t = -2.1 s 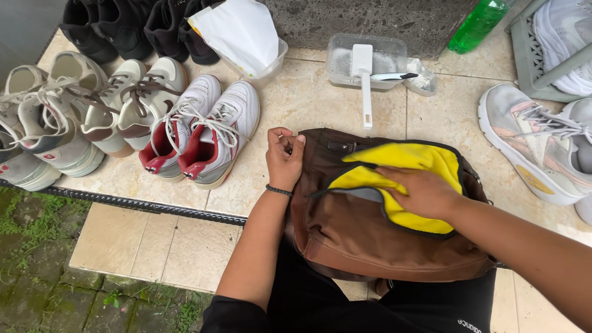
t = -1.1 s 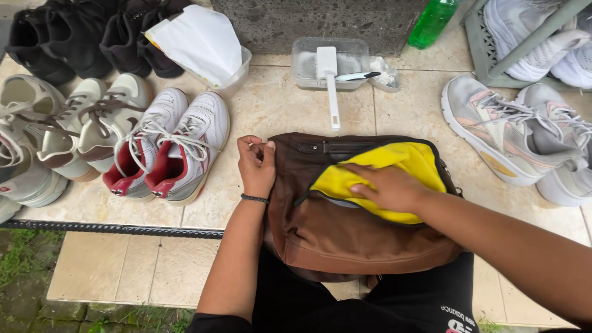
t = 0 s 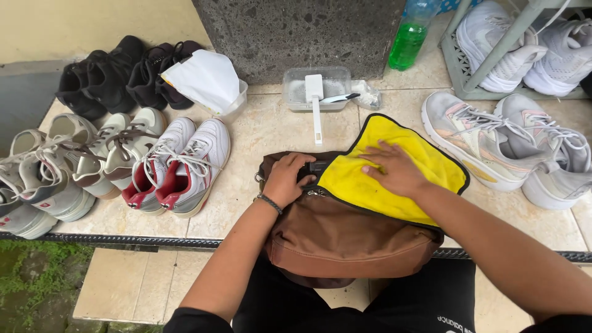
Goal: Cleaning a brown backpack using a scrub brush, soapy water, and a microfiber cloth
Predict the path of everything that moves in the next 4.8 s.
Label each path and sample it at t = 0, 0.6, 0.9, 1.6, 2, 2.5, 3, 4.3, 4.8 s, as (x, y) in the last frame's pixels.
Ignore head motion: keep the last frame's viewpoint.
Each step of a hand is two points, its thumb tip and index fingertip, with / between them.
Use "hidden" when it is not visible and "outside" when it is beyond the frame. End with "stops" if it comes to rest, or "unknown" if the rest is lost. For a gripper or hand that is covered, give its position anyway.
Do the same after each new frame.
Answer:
yellow microfiber cloth: (393, 171) (386, 167) (363, 165) (374, 166) (364, 163) (364, 161) (380, 168) (400, 154) (430, 166)
left hand: (309, 177)/(314, 158) (313, 182)/(312, 183) (311, 176)/(310, 173) (309, 178)/(306, 172) (306, 179)/(297, 167) (307, 180)/(298, 161) (313, 176)/(300, 162) (319, 178)/(311, 164) (316, 177)/(309, 165)
right hand: (362, 170)/(361, 157) (338, 163)/(333, 160) (329, 165)/(335, 172) (339, 168)/(339, 164) (306, 168)/(302, 162) (306, 172)/(300, 164) (349, 171)/(356, 174) (382, 154)/(383, 151) (415, 147)/(417, 144)

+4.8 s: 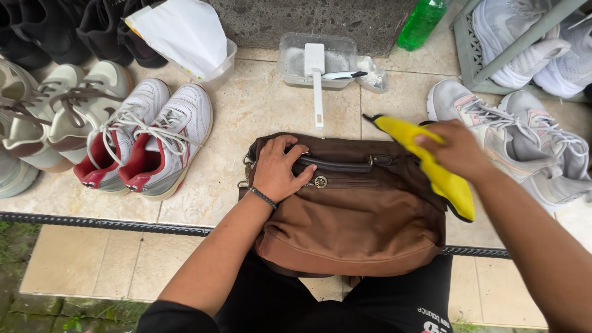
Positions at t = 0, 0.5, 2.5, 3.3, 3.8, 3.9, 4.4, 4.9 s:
yellow microfiber cloth: (433, 162) hidden (443, 157) (414, 189) (399, 178) (401, 176) (429, 177) (423, 165)
left hand: (312, 166)/(305, 151) (311, 165)/(306, 149) (309, 157)/(303, 140) (302, 152)/(298, 147) (359, 293)/(366, 231) (354, 287)/(362, 240) (354, 285)/(359, 242) (352, 283)/(353, 238)

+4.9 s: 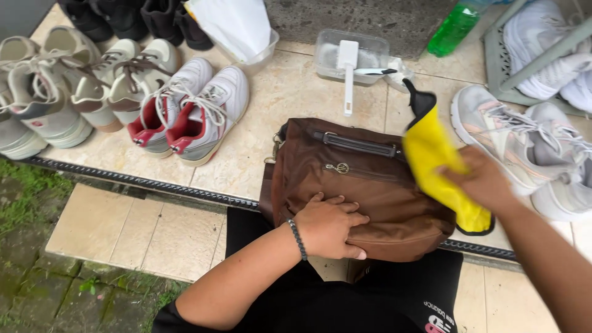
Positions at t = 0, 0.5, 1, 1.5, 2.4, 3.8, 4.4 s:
brown backpack: (363, 190) (364, 190) (368, 189) (365, 193) (359, 180) (361, 175) (357, 157)
yellow microfiber cloth: (441, 166) (449, 151) (526, 134) (439, 158) (498, 130) (457, 102) (457, 102)
white scrub brush: (349, 71) (349, 71) (349, 71) (349, 71) (349, 71) (357, 57) (357, 59)
left hand: (365, 256)/(368, 219) (377, 256)/(368, 217) (354, 184)/(349, 174) (334, 144)/(329, 129) (326, 116)/(317, 111) (332, 120)/(321, 107) (368, 132)/(350, 109)
right hand: (444, 171)/(455, 164) (453, 163)/(452, 153) (528, 136)/(533, 128) (426, 177)/(438, 174) (503, 94)/(520, 84) (370, 75)/(369, 60) (375, 77)/(371, 64)

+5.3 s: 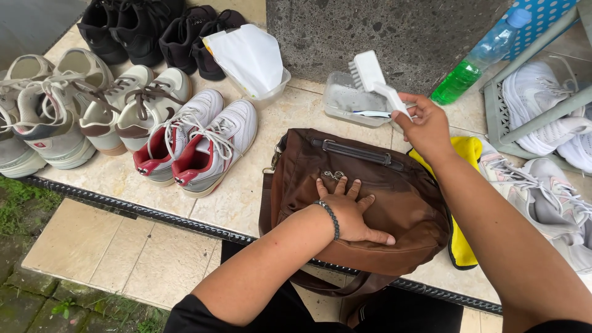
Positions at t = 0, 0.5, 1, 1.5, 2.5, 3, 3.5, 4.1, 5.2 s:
white scrub brush: (381, 85) (380, 100) (382, 79) (412, 82) (428, 218) (434, 220) (354, 199) (382, 207) (383, 205)
left hand: (395, 242)/(372, 198) (396, 244)/(372, 200) (397, 242)/(372, 199) (429, 232)/(422, 205) (406, 266)/(405, 243) (406, 258)/(413, 241) (410, 264)/(410, 245) (340, 233)/(317, 171) (336, 231)/(310, 156)
right hand: (396, 114)/(399, 95) (395, 123)/(397, 108) (394, 110)/(398, 92) (427, 116)/(423, 105) (453, 210)/(452, 215) (459, 213)/(462, 217) (376, 195)/(374, 193) (399, 209)/(388, 199) (395, 208)/(384, 197)

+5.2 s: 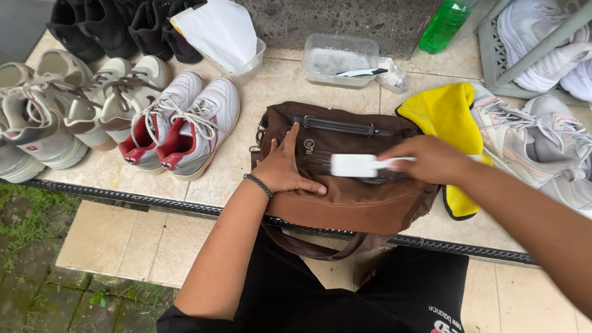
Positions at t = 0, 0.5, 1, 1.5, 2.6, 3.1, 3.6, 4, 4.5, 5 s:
white scrub brush: (376, 165) (345, 160) (417, 170) (340, 161) (412, 169) (361, 161) (361, 160) (418, 165) (434, 167) (359, 165)
left hand: (327, 195)/(295, 125) (328, 196)/(299, 123) (324, 194)/(296, 121) (321, 192)/(291, 123) (324, 193)/(296, 121) (324, 192)/(294, 120) (327, 194)/(296, 119) (322, 186)/(298, 125) (388, 230)/(396, 204) (384, 231)/(393, 211)
right hand: (388, 166)/(376, 157) (359, 155)/(348, 150) (438, 166)/(424, 163) (355, 152)/(342, 148) (434, 168)/(421, 161) (376, 157)/(364, 151) (379, 158)/(368, 149) (441, 165)/(428, 157) (456, 171)/(442, 160) (374, 164)/(363, 158)

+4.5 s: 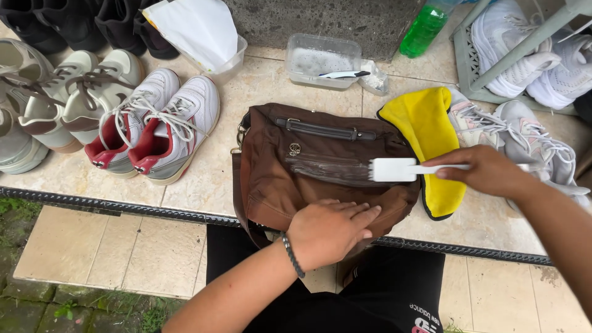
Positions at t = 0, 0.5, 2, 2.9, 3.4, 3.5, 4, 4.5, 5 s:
white scrub brush: (413, 169) (342, 168) (285, 174) (301, 184) (274, 177) (278, 178) (297, 183) (347, 190) (303, 177)
left hand: (371, 234)/(379, 207) (368, 235)/(376, 214) (263, 209)/(242, 196) (262, 206)/(241, 199) (265, 205)/(246, 199) (264, 205)/(245, 198) (266, 207)/(246, 201) (263, 210)/(244, 201) (263, 207)/(244, 194)
right hand: (434, 173)/(422, 162) (357, 167)/(346, 161) (305, 172)/(292, 166) (318, 176)/(304, 174) (293, 177)/(280, 173) (296, 176)/(284, 174) (311, 184)/(301, 178) (363, 190)/(351, 184) (317, 177)/(309, 175)

